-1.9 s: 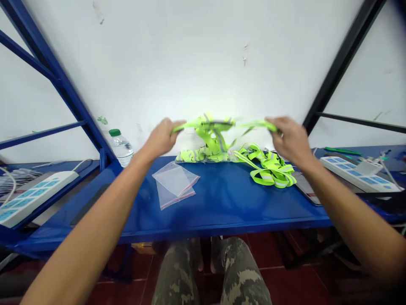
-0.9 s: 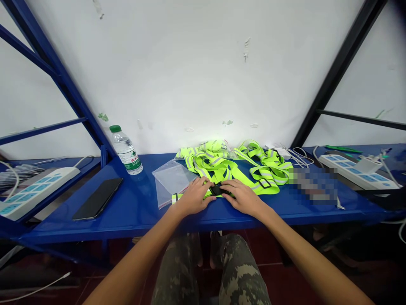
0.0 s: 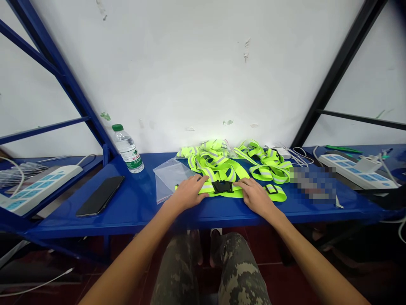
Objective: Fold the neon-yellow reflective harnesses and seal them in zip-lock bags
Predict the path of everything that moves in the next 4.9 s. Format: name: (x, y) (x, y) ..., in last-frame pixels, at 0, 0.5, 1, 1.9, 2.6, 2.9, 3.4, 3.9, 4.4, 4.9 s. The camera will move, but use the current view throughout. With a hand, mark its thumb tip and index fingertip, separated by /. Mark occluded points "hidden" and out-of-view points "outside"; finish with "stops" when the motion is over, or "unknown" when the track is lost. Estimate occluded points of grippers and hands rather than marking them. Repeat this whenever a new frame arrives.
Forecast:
neon-yellow reflective harness: (221, 177) (206, 174) (210, 174) (210, 173) (206, 171) (205, 171) (204, 171) (207, 171) (205, 170) (203, 172)
left hand: (208, 193)/(208, 179) (188, 194)/(181, 182) (220, 192)/(213, 183) (218, 187)/(220, 184) (212, 176)/(213, 178) (203, 179)/(205, 174) (199, 183)/(200, 177) (205, 183)/(206, 181) (205, 186)/(202, 177) (182, 188)/(184, 176)
right hand: (245, 190)/(233, 186) (235, 188)/(227, 185) (232, 180)/(232, 177) (244, 173)/(247, 166) (223, 180)/(218, 180) (219, 184)/(211, 182) (216, 192)/(211, 191) (218, 187)/(216, 188) (212, 191)/(210, 187) (213, 192)/(211, 189)

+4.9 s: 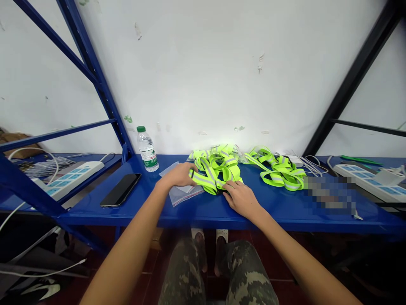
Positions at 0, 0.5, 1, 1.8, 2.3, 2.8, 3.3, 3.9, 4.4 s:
neon-yellow reflective harness: (216, 173) (223, 169) (225, 174) (228, 172) (227, 181) (234, 177) (232, 180) (228, 176) (229, 176)
left hand: (197, 186)/(199, 175) (232, 182)/(233, 176) (238, 199)/(236, 195) (242, 212)/(245, 196) (244, 209)/(246, 196) (243, 212)/(247, 197) stops
right hand: (225, 193)/(223, 189) (231, 195)/(224, 191) (239, 162)/(239, 162) (226, 139)/(230, 138) (214, 167)/(210, 164) (238, 153)/(243, 156) (232, 160)/(237, 156) (218, 141)/(221, 143) (221, 141)/(223, 141)

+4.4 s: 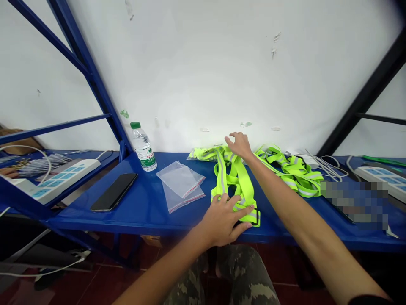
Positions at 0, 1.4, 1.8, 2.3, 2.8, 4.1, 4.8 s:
left hand: (252, 228)/(255, 208) (240, 213)/(236, 193) (236, 208)/(234, 199) (245, 225)/(237, 197) (239, 211)/(238, 197) (236, 186)/(229, 194) (230, 182)/(224, 194)
right hand: (225, 139)/(227, 139) (243, 215)/(239, 204) (243, 220)/(236, 203) (244, 208)/(236, 203) (242, 216)/(238, 200) (236, 199)/(236, 201) (235, 191)/(234, 195)

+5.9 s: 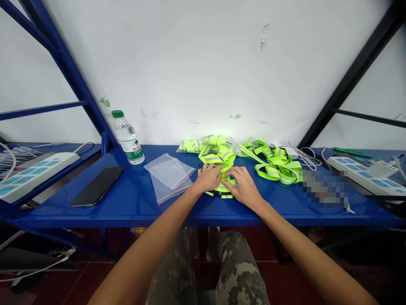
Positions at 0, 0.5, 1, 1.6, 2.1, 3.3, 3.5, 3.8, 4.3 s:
neon-yellow reflective harness: (219, 169) (220, 170) (217, 169) (218, 167) (220, 170) (226, 176) (225, 176) (224, 175) (227, 177)
left hand: (222, 173)/(224, 168) (219, 170)/(222, 167) (217, 180)/(219, 175) (216, 173)/(222, 171) (215, 165)/(221, 166) (217, 172)/(223, 167) (217, 170)/(223, 165) (219, 171)/(220, 167) (226, 169)/(224, 164)
right hand: (224, 182)/(224, 181) (221, 198)/(219, 186) (223, 197)/(218, 185) (222, 181)/(221, 185) (222, 172)/(227, 182) (226, 165)/(228, 163) (222, 164)/(225, 162) (225, 161)/(228, 160) (228, 167)/(225, 167)

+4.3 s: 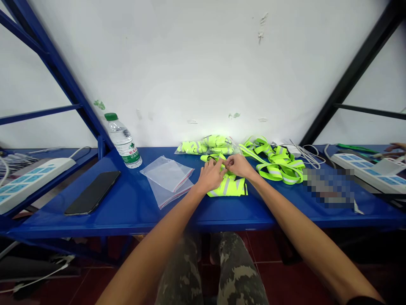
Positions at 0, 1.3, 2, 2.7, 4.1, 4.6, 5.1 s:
neon-yellow reflective harness: (227, 179) (220, 172) (225, 175) (226, 176) (226, 171) (222, 168) (223, 167)
left hand: (226, 170)/(224, 165) (209, 156)/(213, 162) (217, 166)/(218, 174) (224, 168)/(221, 167) (219, 166)/(218, 169) (212, 157)/(216, 163) (212, 154)/(215, 157)
right hand: (228, 168)/(225, 168) (229, 174)/(227, 179) (232, 169)/(234, 171) (227, 169)/(227, 173) (227, 179)/(224, 175) (220, 166)/(226, 170) (217, 158)/(228, 167)

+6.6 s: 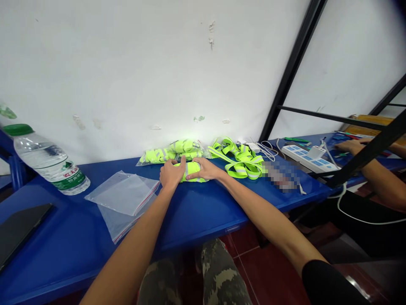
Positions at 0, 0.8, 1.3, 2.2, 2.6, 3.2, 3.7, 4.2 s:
clear zip-lock bag: (123, 193) (123, 193) (119, 193) (158, 179) (155, 177) (155, 174) (156, 160) (164, 157)
left hand: (185, 157)/(179, 164) (190, 159)/(185, 160) (172, 185)/(162, 176) (183, 168)/(181, 167) (180, 159)/(178, 161) (183, 163)/(183, 164) (186, 163)/(189, 164) (189, 161)/(191, 160)
right hand: (187, 180)/(193, 170) (186, 179)/(184, 171) (188, 173)/(188, 166) (192, 168)/(193, 162) (192, 167)/(194, 162) (196, 176)/(193, 171) (189, 177)/(192, 173) (192, 167)/(193, 161)

